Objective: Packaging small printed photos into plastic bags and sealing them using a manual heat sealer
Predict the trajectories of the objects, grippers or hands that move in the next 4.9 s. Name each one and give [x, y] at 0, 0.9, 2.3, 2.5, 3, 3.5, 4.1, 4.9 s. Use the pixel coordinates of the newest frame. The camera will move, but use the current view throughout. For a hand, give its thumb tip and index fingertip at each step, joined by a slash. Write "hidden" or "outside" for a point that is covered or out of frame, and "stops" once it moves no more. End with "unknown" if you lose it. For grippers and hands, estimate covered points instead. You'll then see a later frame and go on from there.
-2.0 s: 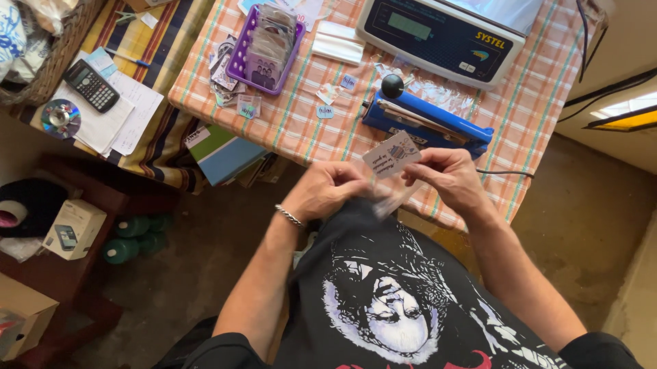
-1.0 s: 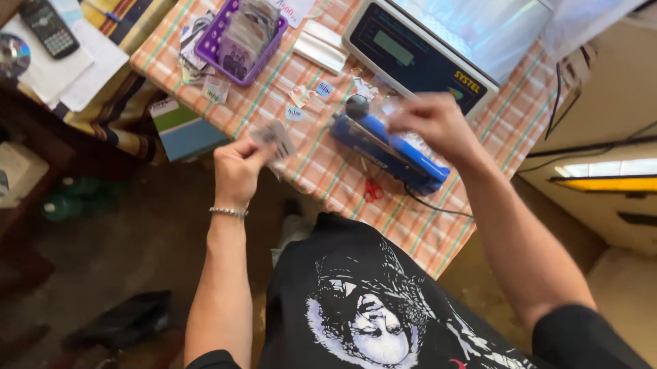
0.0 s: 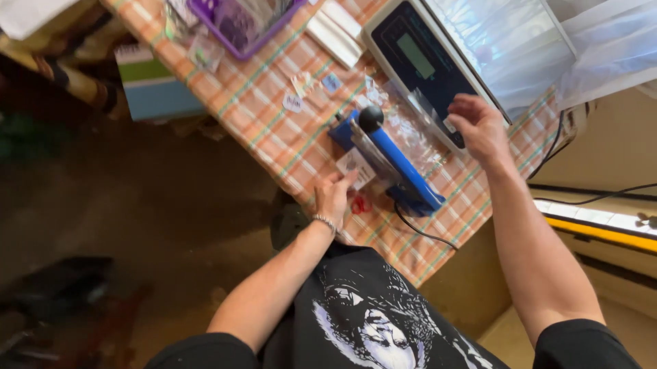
white printed card in clear sleeve: [355, 168] [374, 159] [377, 165] [357, 184] [273, 237] [296, 207] [303, 197] [339, 211]
blue heat sealer: [388, 162] [380, 177] [377, 172] [373, 174] [375, 180] stops
left hand: [356, 171]/[353, 177] [377, 161]/[378, 164] [362, 160]/[363, 162] [340, 187]/[342, 186] [257, 245]/[260, 244] [279, 211]/[282, 212] [284, 203]/[289, 204] [326, 211]/[324, 220]
right hand: [446, 120]/[452, 97] [365, 120]/[366, 118] [366, 112]/[365, 109] [366, 112]/[365, 107] [391, 106]/[377, 100] [432, 115]/[436, 116] [354, 102]/[352, 82] [368, 205]/[368, 196]

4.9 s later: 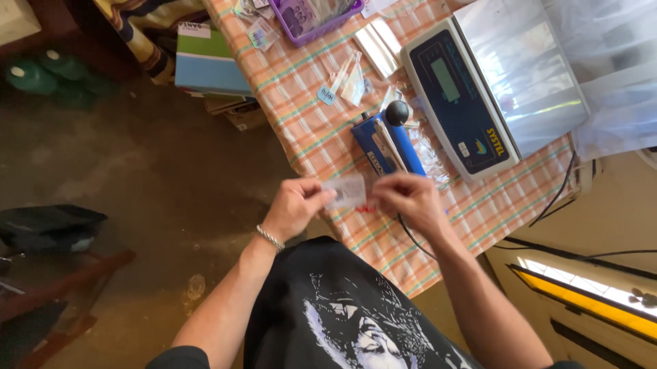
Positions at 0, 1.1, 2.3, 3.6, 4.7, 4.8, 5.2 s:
white printed card in clear sleeve: [346, 192] [389, 169] [387, 171] [278, 160] [253, 209] [259, 197] [255, 109]
blue heat sealer: [390, 154] [397, 164] [403, 168] stops
left hand: [333, 191]/[329, 198] [384, 171]/[381, 175] [377, 172]/[376, 174] [264, 164]/[265, 167] [241, 220]/[245, 220] [243, 210]/[249, 209] [247, 120]/[246, 120]
right hand: [375, 190]/[376, 183] [397, 117]/[396, 100] [384, 117]/[385, 105] [418, 152]/[411, 153] [456, 127]/[455, 126] [481, 123]/[481, 130] [395, 230]/[392, 233]

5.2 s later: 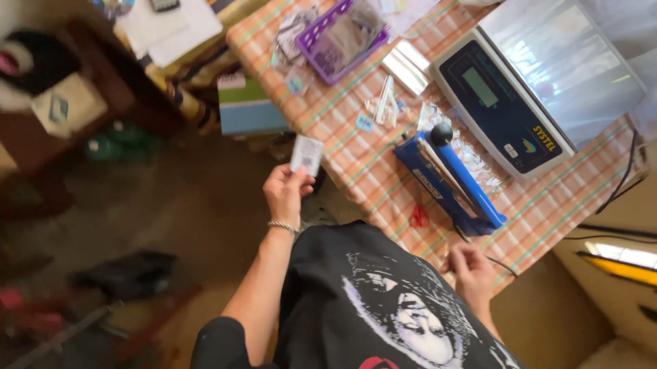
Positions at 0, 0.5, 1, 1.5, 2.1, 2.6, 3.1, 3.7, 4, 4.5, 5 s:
white printed card in clear sleeve: [306, 156] [273, 27] [295, 26] stops
small clear plastic bag: [385, 103] [385, 103] [385, 103] [385, 103] [385, 103] [385, 103] [385, 103] [385, 103] [376, 114] [367, 136] [372, 155]
left hand: [302, 168]/[300, 168] [267, 35]/[265, 37] [310, 47]/[311, 47] [393, 83]/[393, 85] [406, 91]/[393, 84] [387, 84]/[386, 72] [392, 102]/[401, 104] [357, 120]/[353, 117] [376, 117]/[375, 103] [368, 130]/[365, 132] [371, 155]/[371, 154]
right hand: [456, 248]/[454, 252] [408, 196]/[404, 198] [382, 172]/[380, 171] [400, 174]/[397, 175] [375, 294]/[372, 294] [395, 286]/[387, 291] [398, 187]/[420, 165] [380, 192]/[381, 193] [387, 206]/[388, 207] [400, 199]/[403, 196] [380, 161]/[380, 161]

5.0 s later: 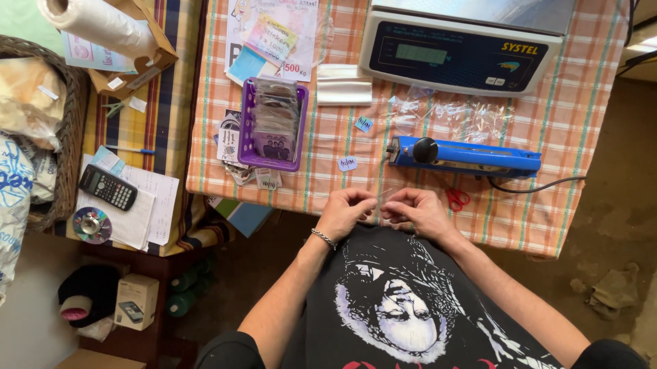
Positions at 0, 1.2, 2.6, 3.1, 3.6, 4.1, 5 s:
small square holographic sticker: [363, 124] [364, 125] [453, 221] [406, 193] [350, 175] hidden hidden
small clear plastic bag: [378, 206] [411, 208] [466, 202] [477, 200] [457, 191] [418, 194] [414, 196]
left hand: [376, 202]/[375, 198] [369, 134]/[357, 123] [457, 233]/[451, 236] [404, 199]/[397, 197] [351, 178]/[340, 169] [414, 200]/[413, 170] [404, 202]/[396, 175]
right hand: [388, 204]/[387, 200] [417, 203]/[417, 201] [466, 211]/[473, 194] [483, 216]/[492, 195] [468, 200]/[474, 183] [432, 211]/[440, 184] [436, 203]/[434, 191]

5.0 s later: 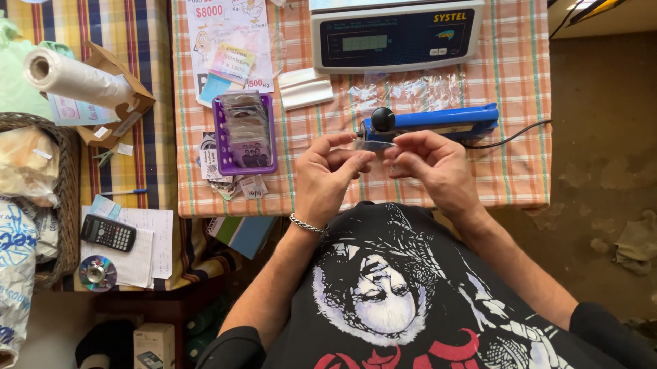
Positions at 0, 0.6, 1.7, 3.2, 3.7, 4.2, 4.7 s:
small red scissors: hidden hidden [435, 175] [408, 169] [411, 170] [414, 170] [409, 165]
small clear plastic bag: [376, 150] [379, 158] [377, 143] [387, 127] stops
left hand: [367, 156]/[356, 135] [371, 160]/[359, 139] [374, 152]/[363, 143] [399, 137]/[383, 119] [403, 133]/[387, 116] stops
right hand: [397, 151]/[394, 143] [391, 157]/[393, 157] [439, 182]/[440, 169] [396, 189]/[394, 161] [396, 185]/[399, 166] [397, 183]/[400, 162] [392, 176]/[395, 157]

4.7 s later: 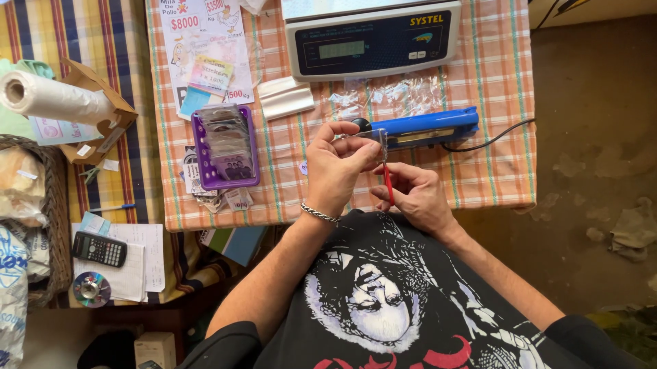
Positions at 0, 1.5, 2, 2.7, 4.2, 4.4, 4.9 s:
small red scissors: [387, 178] [431, 164] stops
small square holographic sticker: hidden hidden [319, 177] [336, 170] [376, 191] [378, 194] [367, 175]
small clear plastic bag: [364, 141] [344, 176] [363, 193] [372, 182] [374, 188] [378, 191] [367, 174]
left hand: [377, 144]/[360, 129] [333, 175]/[329, 171] [326, 182]/[311, 184] [334, 175]/[328, 174] [377, 198]/[373, 188] [372, 189]/[370, 185] [370, 182]/[366, 186]
right hand: [370, 190]/[373, 171] [367, 192]/[359, 174] [370, 182]/[373, 181] [374, 193]/[375, 169] [379, 180]/[373, 169] [378, 178]/[372, 170] [380, 171]/[376, 159]

